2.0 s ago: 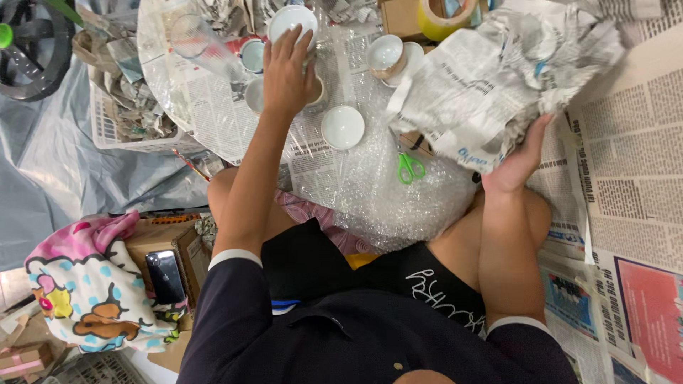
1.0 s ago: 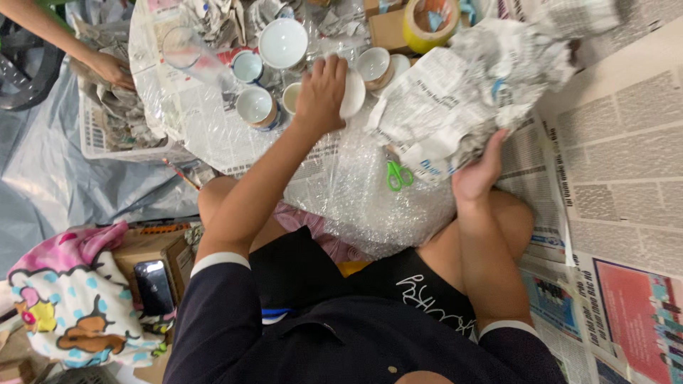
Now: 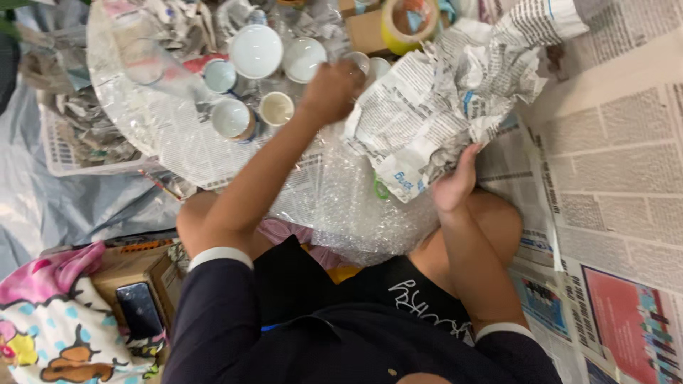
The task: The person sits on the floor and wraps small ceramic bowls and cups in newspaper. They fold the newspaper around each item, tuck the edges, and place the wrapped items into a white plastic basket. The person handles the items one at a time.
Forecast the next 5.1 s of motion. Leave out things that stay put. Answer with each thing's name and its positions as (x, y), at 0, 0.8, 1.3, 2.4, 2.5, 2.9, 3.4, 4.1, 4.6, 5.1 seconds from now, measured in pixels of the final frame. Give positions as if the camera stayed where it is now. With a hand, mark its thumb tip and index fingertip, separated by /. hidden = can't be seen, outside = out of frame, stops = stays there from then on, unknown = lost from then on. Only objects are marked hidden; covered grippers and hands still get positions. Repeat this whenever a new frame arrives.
large crumpled newspaper sheet: (448, 101) (389, 127) (353, 163) (365, 156) (368, 161) (359, 167) (372, 201) (332, 273) (345, 246) (342, 251)
small tan cup with white interior: (355, 66) (308, 46) (306, 59) hidden hidden hidden hidden hidden hidden hidden
left hand: (345, 99)/(356, 81) (315, 73)/(318, 63) (330, 168)/(306, 95) (295, 171)/(298, 162) (300, 173)/(302, 162) (302, 173)/(306, 161) (290, 189)/(282, 190) (304, 248)/(314, 227) (334, 231)/(319, 222) (349, 283)/(345, 234)
right hand: (474, 146)/(462, 119) (427, 154)/(406, 135) (404, 168)/(395, 148) (434, 159)/(442, 140) (429, 156)/(436, 135) (414, 165)/(417, 143) (417, 187)/(412, 174) (365, 264)/(357, 257) (388, 271)/(369, 202) (361, 236)/(365, 210)

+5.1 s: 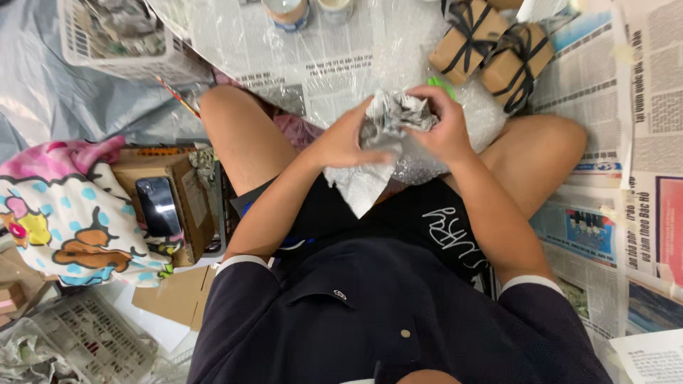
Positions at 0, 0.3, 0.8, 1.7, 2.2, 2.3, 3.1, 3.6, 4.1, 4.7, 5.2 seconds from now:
large crumpled newspaper sheet: (382, 133) (372, 124) (380, 119) (364, 113) (374, 110) (380, 110) (383, 96) (390, 111) (395, 115) (390, 129) (171, 87)
left hand: (390, 158)/(392, 106) (368, 120)/(371, 104) (356, 122)/(365, 94) (367, 104)/(371, 59) (378, 117)/(372, 88) (375, 110)/(369, 75) (389, 118)/(385, 73) (388, 129)/(393, 92) (386, 116)/(385, 102) (387, 123)/(384, 112) (178, 96)/(145, 94)
right hand: (399, 128)/(409, 95) (407, 127)/(401, 88) (409, 121)/(406, 98) (389, 159)/(373, 124) (390, 123)/(396, 92) (394, 117)/(400, 88) (395, 112)/(401, 85) (393, 114)/(397, 84) (409, 102)/(410, 89) (409, 113)/(403, 100) (409, 115)/(408, 86)

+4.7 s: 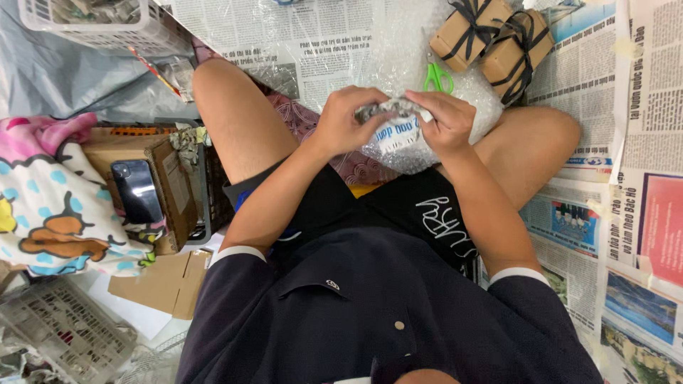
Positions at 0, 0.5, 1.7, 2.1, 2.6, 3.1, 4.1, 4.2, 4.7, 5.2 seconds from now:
large crumpled newspaper sheet: (393, 124) (156, 69) hidden hidden hidden hidden hidden hidden hidden hidden
torn newspaper sheet with blue headlines: hidden hidden outside outside outside outside (378, 113) (376, 114) (369, 125) (371, 120)
left hand: (390, 117)/(389, 105) (165, 80)/(125, 77) outside outside outside outside (363, 124)/(356, 100) (365, 128)/(362, 104) (356, 118)/(344, 99) (351, 108)/(344, 89)
right hand: (413, 107)/(409, 93) (418, 111)/(419, 80) (373, 52)/(365, 14) (370, 27)/outside (365, 23)/outside (365, 47)/outside (386, 117)/(397, 90) (380, 118)/(395, 90) (358, 145)/(382, 103) (394, 125)/(400, 90)

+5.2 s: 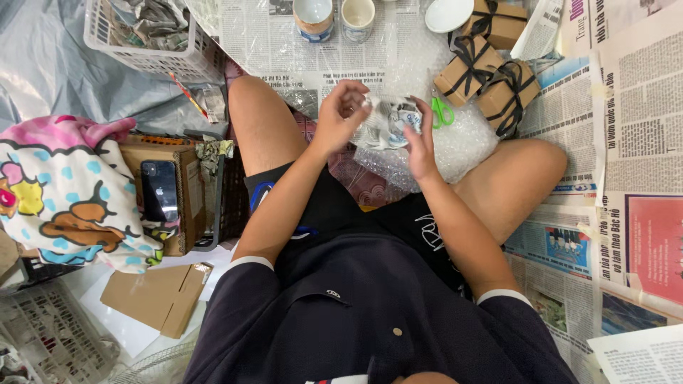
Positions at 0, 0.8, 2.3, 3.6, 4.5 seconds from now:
torn newspaper sheet with blue headlines: (386, 122) (391, 100) (335, 87) (365, 127) (389, 122)
white cup with turquoise center: hidden hidden (414, 83) (396, 68) hidden
left hand: (369, 109)/(365, 91) (377, 107)/(370, 108) (282, 82)/(293, 72) (324, 99)/(340, 91) (354, 95)/(350, 94)
right hand: (407, 127)/(413, 99) (423, 116)/(405, 102) (410, 106)/(414, 95) (382, 108)/(390, 88) (422, 113)/(415, 115)

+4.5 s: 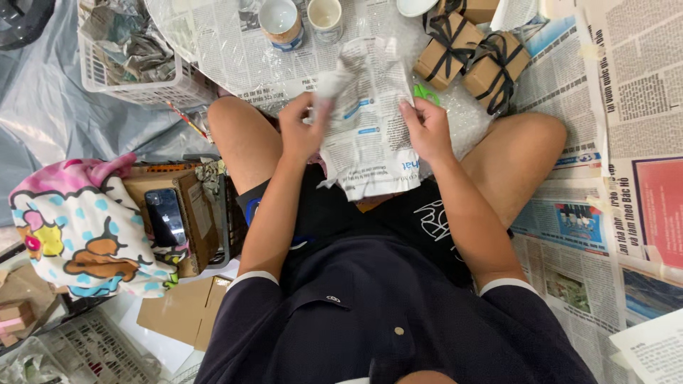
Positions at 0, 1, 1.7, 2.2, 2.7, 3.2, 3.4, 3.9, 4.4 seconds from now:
torn newspaper sheet with blue headlines: (369, 119) (373, 106) (374, 120) (373, 124) (391, 135) (367, 150) (374, 148) (390, 135) (372, 137)
left hand: (328, 99)/(325, 99) (330, 109)/(330, 102) (316, 125)/(329, 120) (365, 124)/(366, 116) (348, 124)/(346, 116) (370, 131)/(366, 123) (366, 132)/(363, 126) (344, 109)/(341, 97) (345, 119)/(345, 115)
right hand: (402, 105)/(397, 108) (414, 102)/(410, 94) (410, 103)/(420, 75) (382, 128)/(380, 114) (429, 100)/(425, 95) (379, 127)/(376, 119) (390, 119)/(382, 114) (431, 99)/(424, 95) (408, 116)/(410, 110)

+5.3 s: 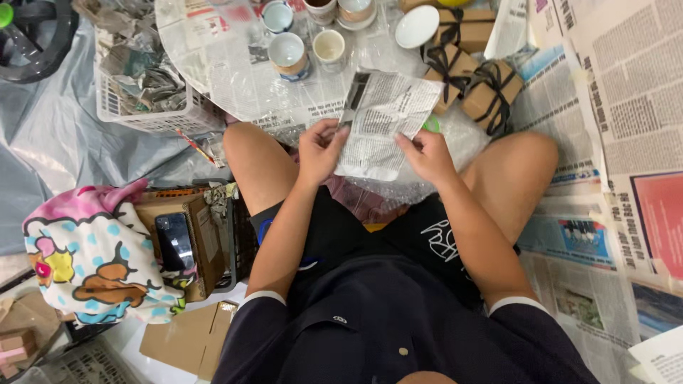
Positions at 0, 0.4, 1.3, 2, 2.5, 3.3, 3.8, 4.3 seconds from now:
torn newspaper sheet with blue headlines: (384, 123) (379, 131) (384, 153) (370, 136) (384, 154) (391, 163) (384, 140) (383, 141)
left hand: (346, 132)/(347, 125) (348, 136)/(348, 134) (342, 139)/(355, 139) (331, 120)/(333, 113) (368, 151)/(370, 141) (383, 164)/(381, 158) (374, 147)/(375, 138) (373, 147)/(375, 140)
right hand: (399, 139)/(397, 137) (408, 135)/(405, 132) (410, 138)/(411, 129) (395, 147)/(395, 139) (390, 160)/(394, 142) (404, 148)/(416, 131) (394, 149)/(393, 136) (401, 146)/(398, 138)

